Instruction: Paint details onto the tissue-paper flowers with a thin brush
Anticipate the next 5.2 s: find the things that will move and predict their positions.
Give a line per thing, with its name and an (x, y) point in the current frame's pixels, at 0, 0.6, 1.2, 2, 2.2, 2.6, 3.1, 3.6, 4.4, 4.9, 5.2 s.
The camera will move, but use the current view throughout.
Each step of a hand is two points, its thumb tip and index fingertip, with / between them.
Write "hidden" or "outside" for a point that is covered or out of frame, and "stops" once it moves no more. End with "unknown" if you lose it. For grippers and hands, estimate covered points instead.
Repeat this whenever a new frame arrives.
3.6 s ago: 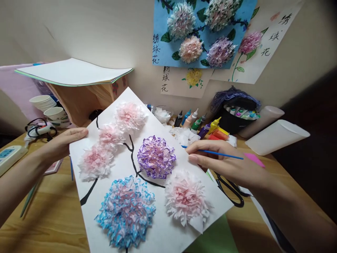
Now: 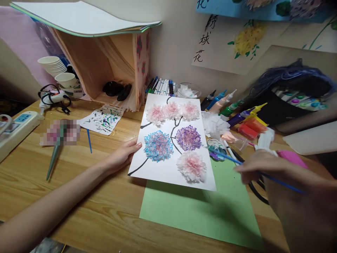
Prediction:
thin blue paintbrush: hidden (210, 163) (212, 162) (257, 138) (252, 137) (248, 138) (257, 145) (261, 148) (221, 165) (211, 162) (213, 158)

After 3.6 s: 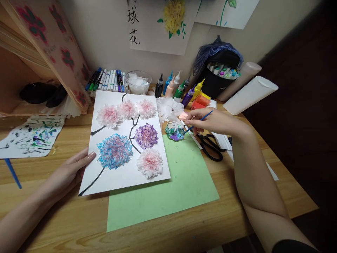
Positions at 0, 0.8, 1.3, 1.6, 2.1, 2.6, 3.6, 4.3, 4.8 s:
thin blue paintbrush: (199, 122) (163, 152) (157, 151) (158, 147) (159, 146) (194, 113) (190, 116) (211, 109) (168, 139)
right hand: (185, 122)/(188, 126) (151, 147)/(159, 161) (146, 148)/(153, 161) (149, 140)/(154, 154) (152, 137)/(157, 152) (184, 101)/(192, 121) (177, 110)/(187, 126) (198, 93)/(196, 115) (158, 142)/(155, 142)

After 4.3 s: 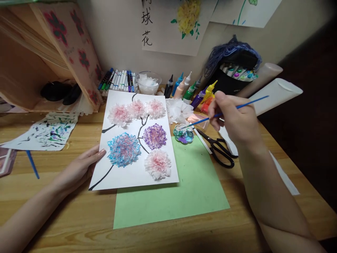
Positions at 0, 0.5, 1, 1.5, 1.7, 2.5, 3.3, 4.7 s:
thin blue paintbrush: (226, 112) (179, 141) (179, 146) (170, 148) (169, 150) (170, 161) (172, 154) (217, 109)
right hand: (213, 95)/(209, 117) (169, 143)/(165, 143) (168, 149)/(163, 152) (163, 151)/(158, 156) (162, 153)/(156, 157) (160, 161)/(153, 166) (162, 154)/(156, 158) (206, 104)/(204, 121)

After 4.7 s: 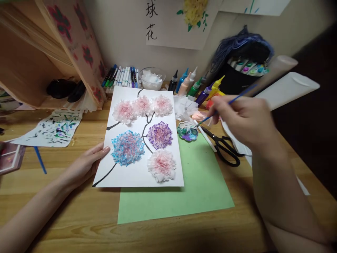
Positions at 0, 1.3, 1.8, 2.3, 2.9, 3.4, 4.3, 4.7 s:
white sheet with tissue-paper flowers: (142, 136) (133, 163) (128, 163) (123, 163) (121, 155) (121, 152) (124, 149) (124, 149)
thin blue paintbrush: (225, 105) (242, 154) hidden hidden (232, 155) (246, 161) (225, 153) (227, 154)
left hand: (112, 147)/(118, 139) (93, 170)/(104, 159) unknown
right hand: (214, 100)/(210, 118) (253, 152)/(232, 151) unknown

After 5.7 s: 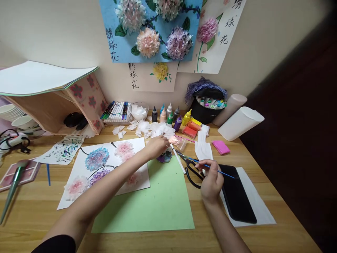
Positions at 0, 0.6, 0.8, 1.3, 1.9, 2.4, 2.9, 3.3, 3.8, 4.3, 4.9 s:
thin blue paintbrush: (208, 167) (211, 170) (204, 179) (193, 174) (193, 173) (192, 171) (196, 165) (203, 166) (135, 164) (99, 167) (99, 169)
small flower-shaped paint palette: (164, 154) (159, 155) (155, 159) (158, 157) (159, 160) (159, 160) (160, 162) (161, 159) stops
left hand: (167, 147)/(169, 149) (156, 147)/(158, 149) (149, 151)/(150, 153) (150, 150)/(151, 153) (153, 153)/(155, 154) (154, 153)/(156, 155) (154, 154)/(156, 156) (150, 149)/(152, 153) (51, 159)/(64, 162) (60, 160)/(72, 165) (61, 161)/(73, 166)
right hand: (214, 164)/(200, 165) (217, 166)/(202, 167) (212, 177)/(197, 178) (190, 173)/(183, 169) (190, 171)/(183, 172) (191, 169)/(183, 171) (201, 162)/(194, 164) (207, 165)/(202, 166) (133, 164)/(128, 166) (97, 169)/(94, 172) (96, 170)/(94, 172)

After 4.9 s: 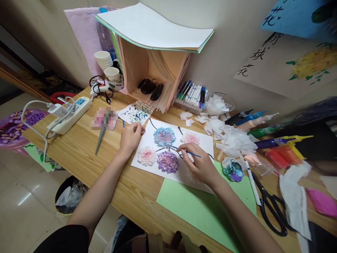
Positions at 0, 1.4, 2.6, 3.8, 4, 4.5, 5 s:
thin blue paintbrush: (185, 152) (184, 152) (186, 154) (192, 153) (218, 160) (297, 205) (278, 195)
left hand: (141, 122)/(145, 130) (141, 123)/(145, 131) (141, 123)/(145, 131) (141, 123)/(145, 130) (142, 123)/(145, 130) (196, 165)/(198, 166) (239, 175)/(232, 171)
right hand: (183, 152)/(178, 152) (183, 153)/(179, 153) (184, 154)/(180, 154) (189, 154)/(183, 154) (217, 158)/(208, 159) (308, 207)/(280, 197) (285, 196)/(265, 190)

